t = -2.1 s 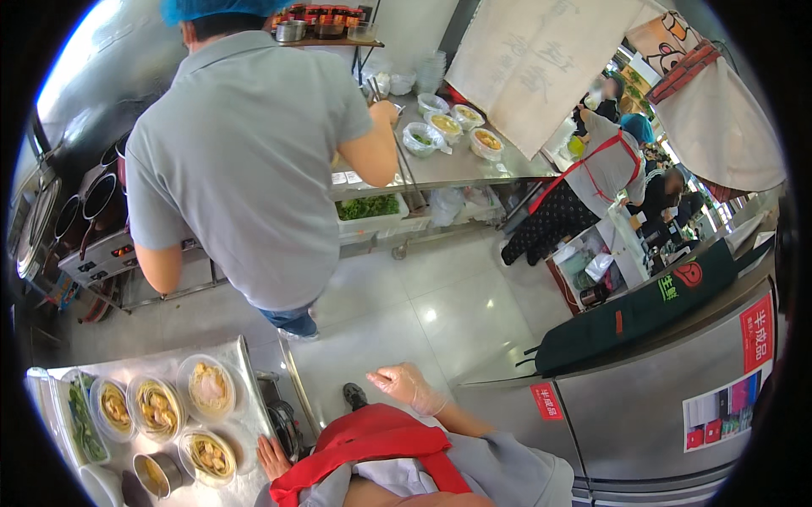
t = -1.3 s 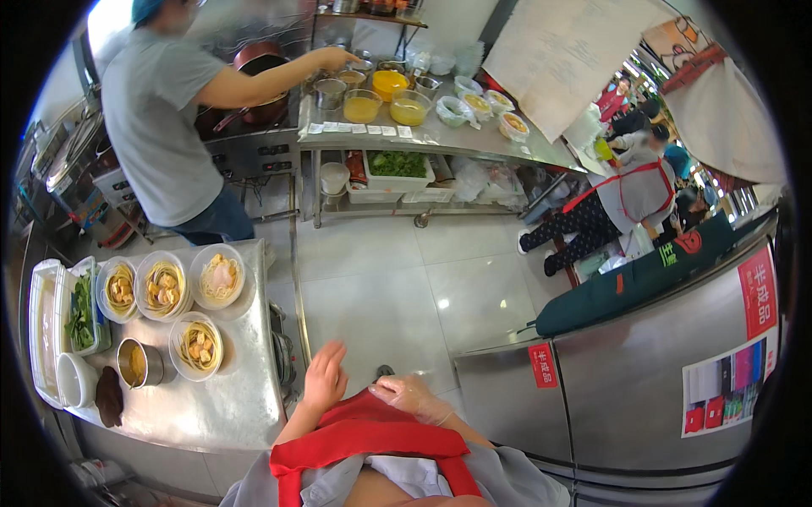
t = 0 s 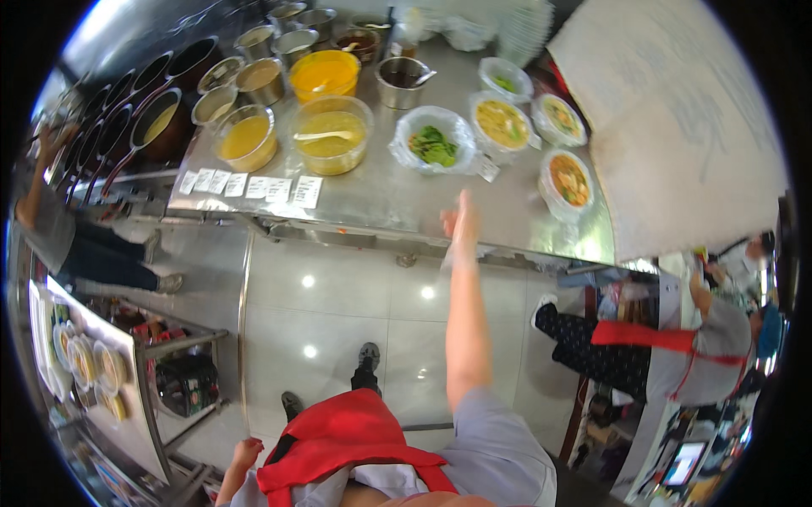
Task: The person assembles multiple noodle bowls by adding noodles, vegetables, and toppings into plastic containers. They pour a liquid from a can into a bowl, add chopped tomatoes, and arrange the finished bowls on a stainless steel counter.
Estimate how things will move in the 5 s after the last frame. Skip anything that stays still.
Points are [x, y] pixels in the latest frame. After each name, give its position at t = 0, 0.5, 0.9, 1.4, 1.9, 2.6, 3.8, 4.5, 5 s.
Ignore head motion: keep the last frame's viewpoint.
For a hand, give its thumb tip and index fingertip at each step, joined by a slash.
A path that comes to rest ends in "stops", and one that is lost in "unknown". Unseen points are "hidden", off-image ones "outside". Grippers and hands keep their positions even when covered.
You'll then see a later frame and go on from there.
plastic-lined bowl of leafy greens: [433, 142] [395, 174] [208, 355] [131, 478] outside hidden [154, 411] [208, 320] [231, 323]
left hand: [259, 445]/[260, 444] [272, 461]/[271, 457] [251, 464]/[249, 458] [160, 502]/[150, 464] outside/[140, 491] outside/[132, 504] [162, 422]/[171, 401] [197, 274]/[197, 259] [223, 221]/[217, 194]
right hand: [460, 204]/[450, 212] [434, 199]/[432, 190] [272, 364]/[277, 325] [165, 469]/[158, 444] [133, 497]/[134, 485] [115, 502]/[108, 499] [184, 405]/[193, 390] [259, 339]/[274, 327] [299, 350]/[313, 349]

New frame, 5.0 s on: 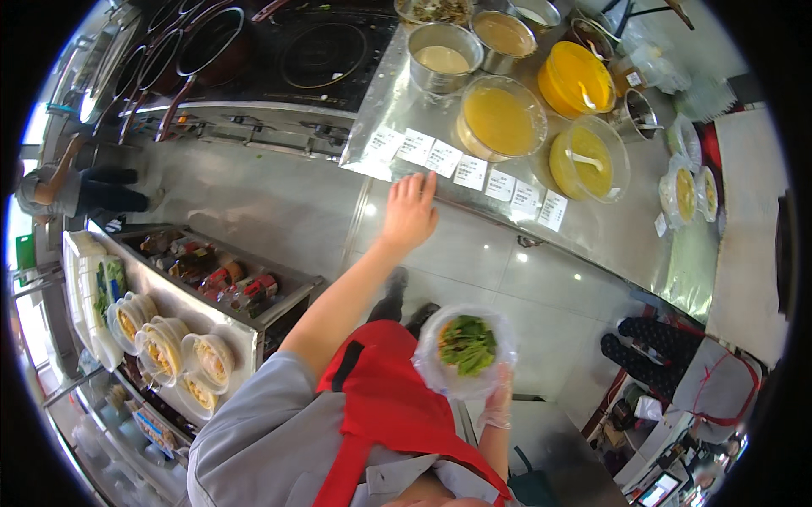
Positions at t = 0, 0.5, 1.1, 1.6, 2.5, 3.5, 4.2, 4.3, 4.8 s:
plastic-lined bowl of leafy greens: [466, 350] [625, 297] [642, 242] [646, 240] [638, 218] stops
left hand: [433, 209]/[431, 175] [429, 204]/[430, 171] [391, 185]/[373, 159] [444, 232]/[435, 208] [414, 427]/[405, 422] [427, 433]/[420, 430] [318, 473]/[317, 468] [294, 479]/[293, 474] [173, 475]/[168, 475]
right hand: [502, 363]/[500, 354] [632, 324]/[630, 312] [654, 262]/[647, 252] [654, 254]/[647, 244] [642, 233]/[637, 232] [625, 232]/[633, 216] [279, 473]/[275, 474] [249, 477]/[244, 479] [132, 449]/[129, 447]

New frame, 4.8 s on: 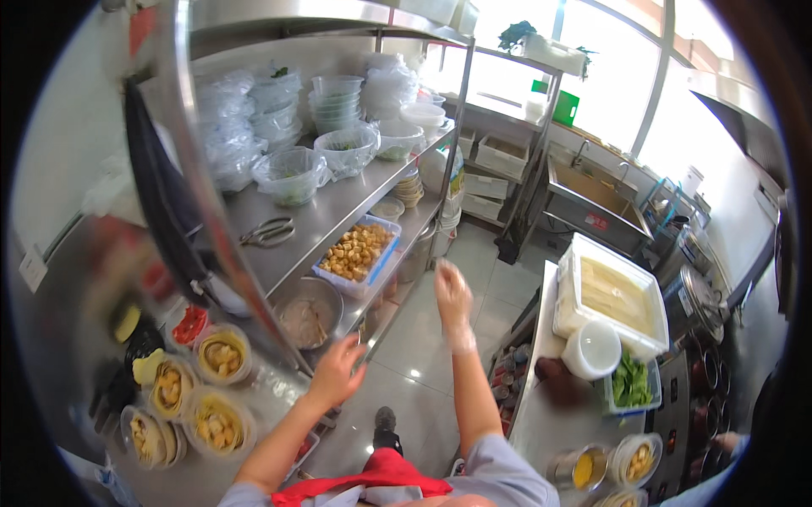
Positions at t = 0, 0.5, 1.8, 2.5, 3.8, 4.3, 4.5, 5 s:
plastic-lined bowl of leafy greens: [346, 148] [348, 146] [583, 487] hidden hidden [418, 347] [382, 193] [350, 160]
plastic-lined bowl of leafy greens: [396, 138] [406, 130] outside hidden hidden [599, 417] [518, 220] [391, 140]
left hand: [363, 367]/[363, 348] [358, 165]/[355, 156] [529, 487]/[538, 489] unknown
right hand: [438, 275]/[441, 265] [412, 154]/[419, 150] outside unknown

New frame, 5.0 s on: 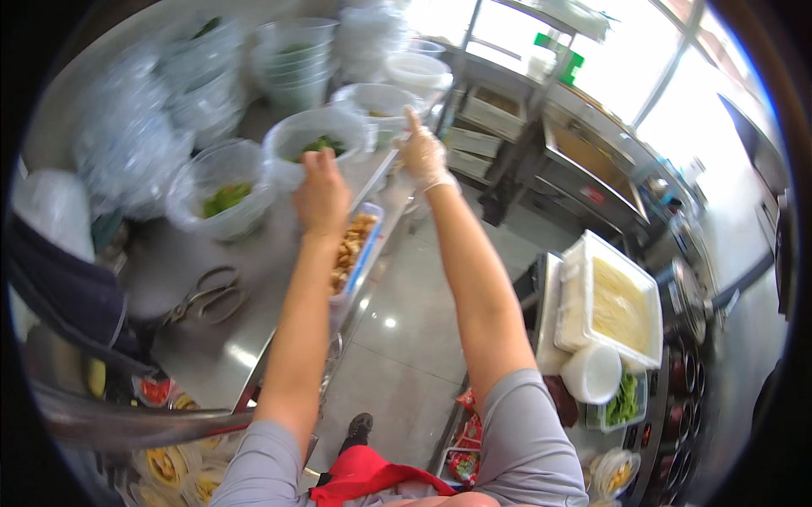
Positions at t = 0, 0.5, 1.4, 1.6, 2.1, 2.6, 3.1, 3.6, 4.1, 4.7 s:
left hand: [331, 171]/[326, 152] [419, 479]/[436, 477] outside outside outside outside outside outside outside outside
right hand: [398, 142]/[410, 108] outside outside outside outside outside outside outside outside outside

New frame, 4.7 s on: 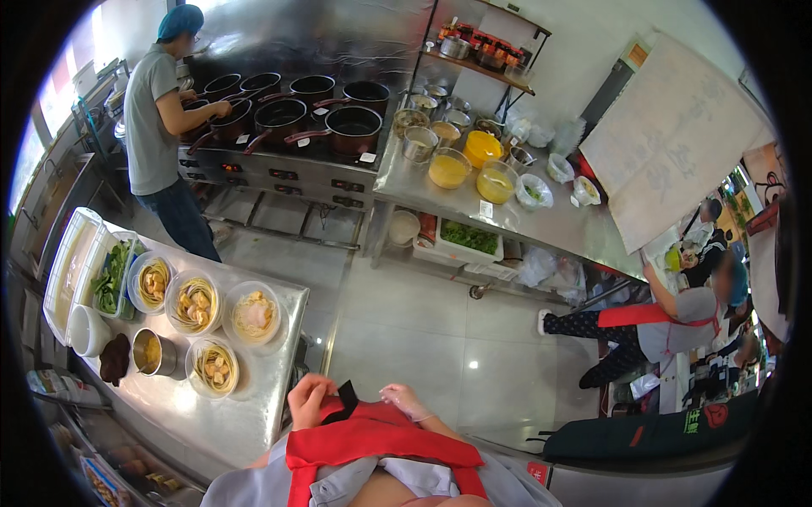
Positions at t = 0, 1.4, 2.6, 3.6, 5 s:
green packet of pickled vegetables: hidden outside [251, 454] [361, 257] [332, 440]
clear bowl of dark pickled vegetables: [410, 123] [410, 123] [410, 123] [410, 123] [304, 313]
left hand: [322, 386]/[329, 385] outside [265, 489]/[267, 483] [392, 271]/[371, 262] [371, 433]/[343, 448]
right hand: [384, 391]/[381, 394] [336, 499]/[340, 500] [374, 388]/[368, 390] [437, 124]/[436, 129] [288, 276]/[286, 279]

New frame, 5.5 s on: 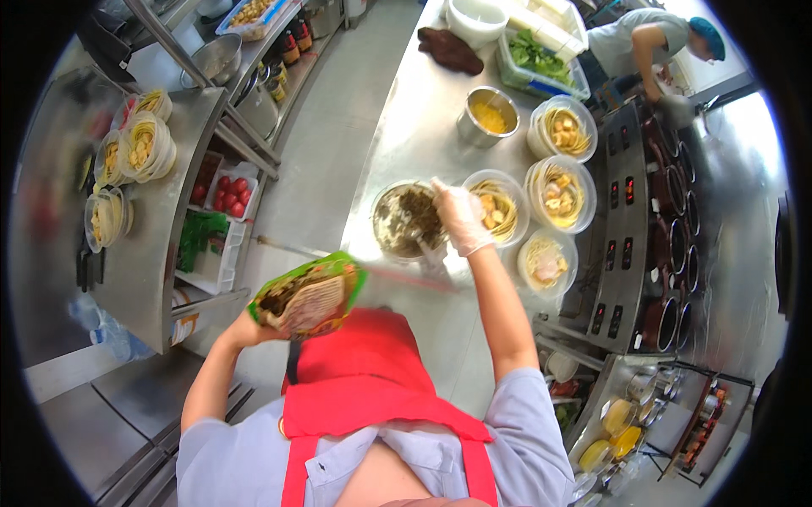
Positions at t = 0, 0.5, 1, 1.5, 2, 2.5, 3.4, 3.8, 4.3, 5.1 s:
green packet of pickled vegetables: [308, 298] [377, 250] [396, 243] [418, 220] [414, 220] [416, 216] [422, 200] [432, 200] [436, 202] [417, 165]
left hand: [289, 339]/[290, 296] [362, 233]/[370, 250] [377, 238]/[390, 225] [411, 198]/[431, 186] [414, 196]/[408, 190] [423, 208]/[426, 208] [430, 191]/[433, 191] [443, 189]/[450, 186] [428, 202]/[434, 197] [424, 160]/[428, 155]
right hand: [440, 198]/[438, 184] [377, 279]/[386, 268] [441, 256]/[421, 258] [444, 246]/[451, 245] [440, 245]/[445, 242] [436, 239]/[442, 237] [441, 258]/[449, 263] [431, 245]/[435, 247] [438, 252]/[436, 254] [406, 259]/[416, 258]

